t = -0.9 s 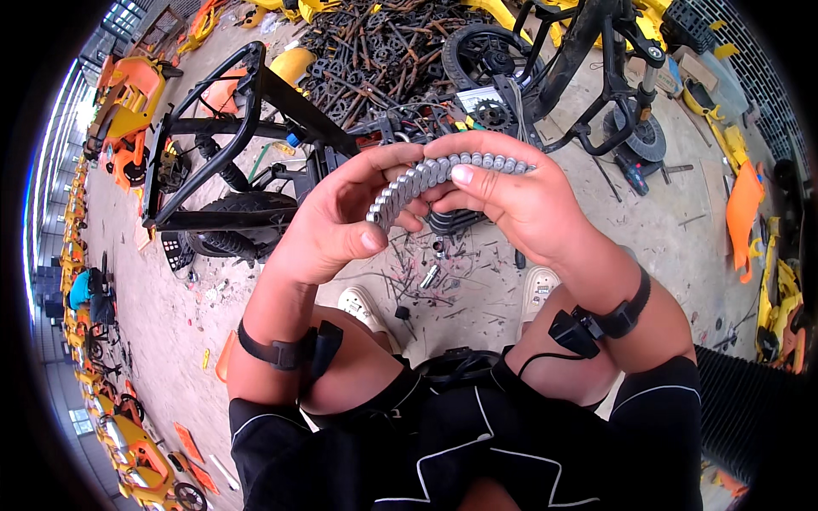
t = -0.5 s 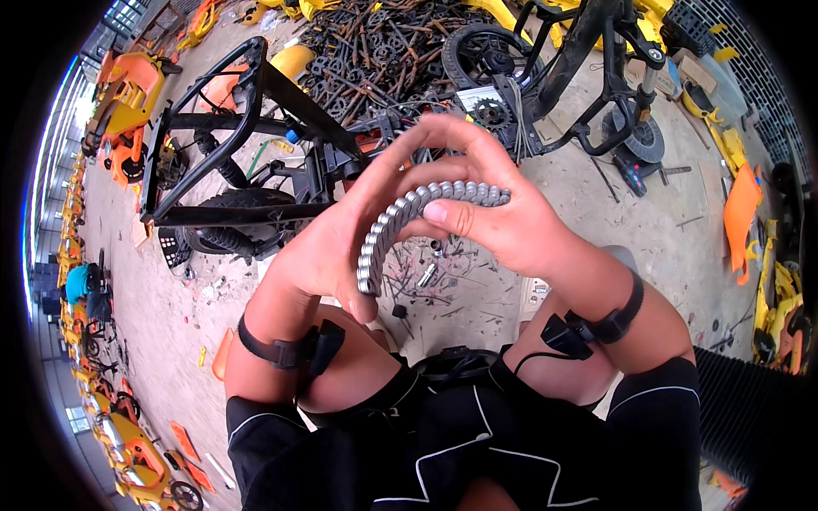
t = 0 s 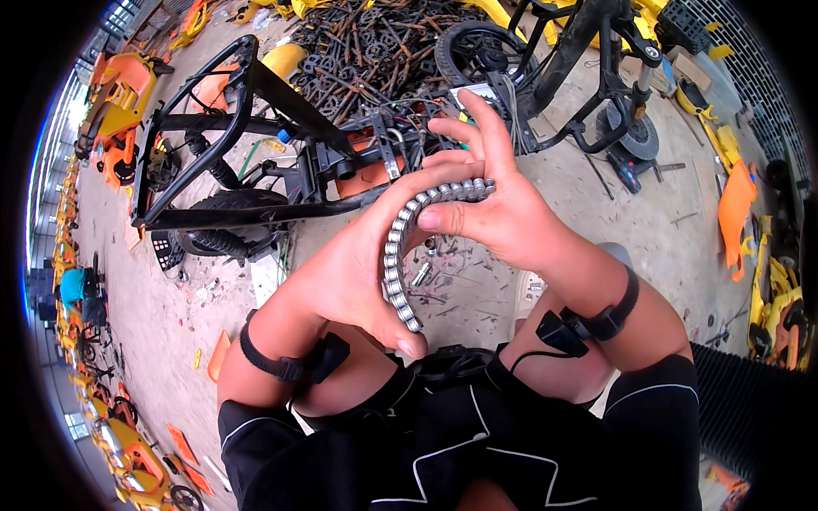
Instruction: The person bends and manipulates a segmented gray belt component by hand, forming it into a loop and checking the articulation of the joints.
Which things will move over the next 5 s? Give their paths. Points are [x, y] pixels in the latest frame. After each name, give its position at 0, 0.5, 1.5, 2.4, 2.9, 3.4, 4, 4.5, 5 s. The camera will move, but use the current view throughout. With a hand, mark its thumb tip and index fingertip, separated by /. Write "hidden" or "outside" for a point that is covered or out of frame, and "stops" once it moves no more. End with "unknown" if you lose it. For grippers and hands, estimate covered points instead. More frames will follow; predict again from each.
segmented gray belt: [400, 224] [412, 211] [364, 198] [396, 212] [379, 198] [361, 190] [369, 197] [370, 195] [394, 207]
left hand: [412, 378]/[458, 165] [458, 324]/[451, 152] [450, 254]/[405, 123] [459, 269]/[421, 116] [461, 257]/[397, 106] [450, 274]/[384, 96] [457, 271]/[379, 89] [461, 283]/[383, 97] [476, 266]/[404, 105]
right hand: [421, 222]/[465, 95] [425, 211]/[466, 96] [464, 297]/[433, 114] [438, 190]/[430, 138] [436, 267]/[444, 103] [472, 306]/[434, 108] [422, 201]/[406, 170] [478, 355]/[443, 108] [509, 345]/[443, 104]

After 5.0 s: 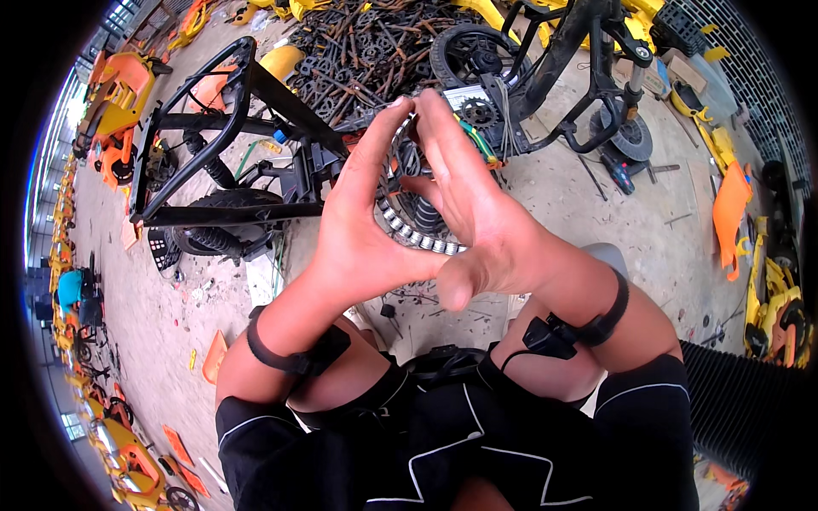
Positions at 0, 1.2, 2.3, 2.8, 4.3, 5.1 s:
segmented gray belt: [382, 201] [365, 200] [372, 172] [369, 190] [397, 179] [374, 193]
left hand: [463, 259]/[394, 104] [435, 272]/[391, 115] [433, 241]/[375, 100] [435, 259]/[373, 105] [395, 192]/[387, 117] [372, 159]/[397, 149]
right hand: [490, 328]/[431, 103] [451, 295]/[412, 135] [433, 244]/[442, 91] [458, 310]/[431, 95] [426, 254]/[422, 90] [420, 252]/[412, 101]

